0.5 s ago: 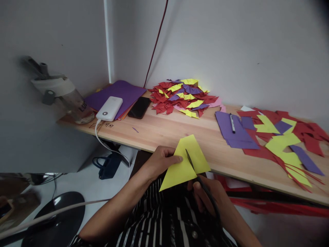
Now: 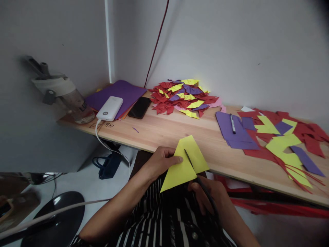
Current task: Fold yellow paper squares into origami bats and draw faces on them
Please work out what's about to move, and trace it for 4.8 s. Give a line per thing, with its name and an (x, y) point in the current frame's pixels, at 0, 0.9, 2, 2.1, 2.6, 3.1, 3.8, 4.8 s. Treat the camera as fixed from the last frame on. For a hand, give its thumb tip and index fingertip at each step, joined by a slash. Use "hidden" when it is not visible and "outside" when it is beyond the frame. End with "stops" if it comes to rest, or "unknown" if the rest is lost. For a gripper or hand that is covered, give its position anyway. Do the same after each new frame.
yellow paper triangle: (179, 169) (180, 175) (180, 175) (178, 175) (179, 179) (180, 179) (180, 181) (179, 183)
left hand: (186, 160)/(187, 162) (184, 156)/(181, 167) (184, 156)/(183, 165) (183, 156)/(183, 164) (185, 159)/(182, 168) (186, 159)/(182, 168) (186, 162)/(183, 170) (187, 163)/(182, 172)
right hand: (190, 184)/(196, 197) (193, 185)/(194, 201) (191, 181)/(189, 196) (191, 181)/(189, 197) (191, 183)/(195, 202) (191, 181)/(194, 201) (192, 185)/(194, 201) (191, 180)/(198, 198)

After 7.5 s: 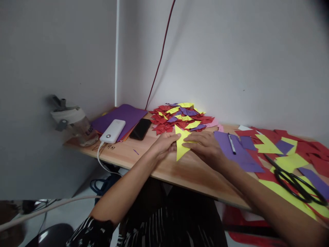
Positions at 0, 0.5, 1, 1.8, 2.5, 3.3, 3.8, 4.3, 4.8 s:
yellow paper triangle: (181, 143) (191, 124) (187, 130) (189, 130) (193, 134) (194, 135) (194, 136) (194, 136) (192, 133)
left hand: (185, 136)/(184, 140) (192, 129)/(194, 128) (189, 130)/(191, 131) (192, 132)/(195, 133) (193, 136)/(196, 139) (194, 137)/(193, 141) (194, 137)/(193, 141) (194, 139)/(191, 144) (193, 136)/(190, 142)
right hand: (192, 146)/(184, 145) (195, 127)/(194, 129) (192, 131)/(191, 134) (194, 131)/(193, 134) (194, 129)/(193, 132) (194, 129)/(195, 133) (194, 129)/(193, 129) (194, 129)/(197, 136) (192, 130)/(192, 137)

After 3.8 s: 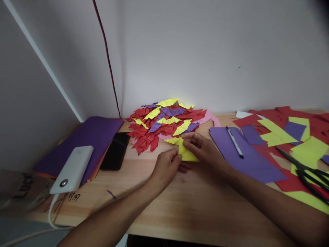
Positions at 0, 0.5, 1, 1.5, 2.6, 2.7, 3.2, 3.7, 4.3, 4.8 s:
yellow paper triangle: (186, 152) (186, 152) (182, 149) (175, 141) (175, 140) (175, 140) (173, 139) (179, 145) (180, 146) (176, 144)
left hand: (185, 154)/(186, 158) (186, 156)/(185, 164) (184, 153)/(182, 162) (177, 146)/(176, 155) (177, 145)/(177, 154) (176, 145)/(177, 153) (174, 143)/(175, 152) (179, 150)/(177, 157) (178, 150)/(174, 160) (176, 148)/(171, 154)
right hand: (183, 143)/(182, 140) (184, 143)/(189, 151) (181, 146)/(184, 153) (182, 147)/(185, 141) (182, 146)/(187, 150) (182, 146)/(187, 149) (183, 147)/(182, 139) (181, 152)/(182, 155) (181, 154)/(185, 157) (181, 156)/(189, 161)

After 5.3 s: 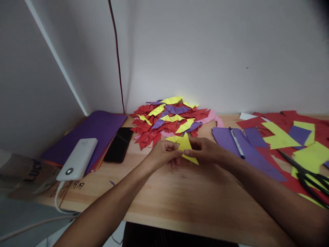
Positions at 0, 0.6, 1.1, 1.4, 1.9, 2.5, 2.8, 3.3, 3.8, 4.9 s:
yellow paper triangle: (187, 149) (187, 156) (175, 147) (181, 155) (187, 153) (188, 148) (185, 158) (182, 159) (181, 158) (176, 152)
left hand: (188, 153)/(180, 157) (185, 153)/(179, 158) (175, 141)/(172, 144) (182, 147)/(177, 148) (181, 150)/(180, 154) (177, 145)/(173, 155) (183, 150)/(183, 153) (182, 150)/(181, 155) (179, 150)/(178, 155) (175, 144)/(173, 149)
right hand: (183, 154)/(185, 152) (185, 143)/(189, 147) (184, 148)/(191, 152) (184, 147)/(190, 153) (186, 143)/(191, 150) (190, 138)/(196, 145) (183, 146)/(189, 152) (182, 148)/(190, 155) (181, 149)/(189, 157) (185, 142)/(192, 153)

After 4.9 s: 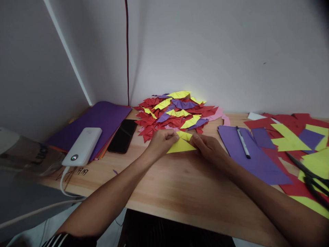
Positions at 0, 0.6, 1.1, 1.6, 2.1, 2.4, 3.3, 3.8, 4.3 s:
yellow paper triangle: (181, 146) (184, 157) (179, 147) (182, 147) (184, 154) (179, 146) (182, 151) (183, 152) (186, 155)
left hand: (180, 138)/(178, 143) (183, 145)/(182, 152) (177, 137)/(174, 144) (180, 138)/(179, 142) (184, 143)/(184, 147) (178, 137)/(176, 141) (183, 141)/(180, 145) (183, 143)/(184, 146) (184, 145)/(186, 148)
right hand: (191, 136)/(197, 149) (188, 147)/(190, 152) (192, 144)/(194, 149) (191, 138)/(196, 148) (188, 146)/(191, 152) (191, 145)/(194, 151) (187, 144)/(190, 150) (186, 144)/(189, 150) (186, 144)/(192, 151)

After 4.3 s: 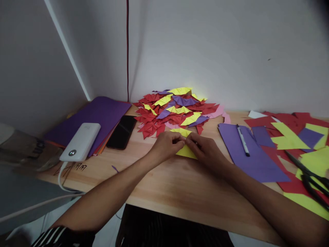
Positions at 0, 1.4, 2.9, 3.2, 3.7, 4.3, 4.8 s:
yellow paper triangle: (186, 152) (191, 147) (187, 159) (186, 159) (184, 167) (183, 165) (186, 160)
left hand: (184, 142)/(186, 145) (186, 146)/(179, 152) (174, 163)/(173, 170) (171, 161)/(169, 170) (180, 161)/(177, 162) (177, 161)/(176, 167) (177, 160)/(169, 170)
right hand: (186, 141)/(192, 148) (195, 137)/(198, 144) (192, 148)/(197, 155) (191, 148)/(196, 155) (184, 155)/(190, 162) (184, 156)/(190, 163) (190, 150)/(200, 158)

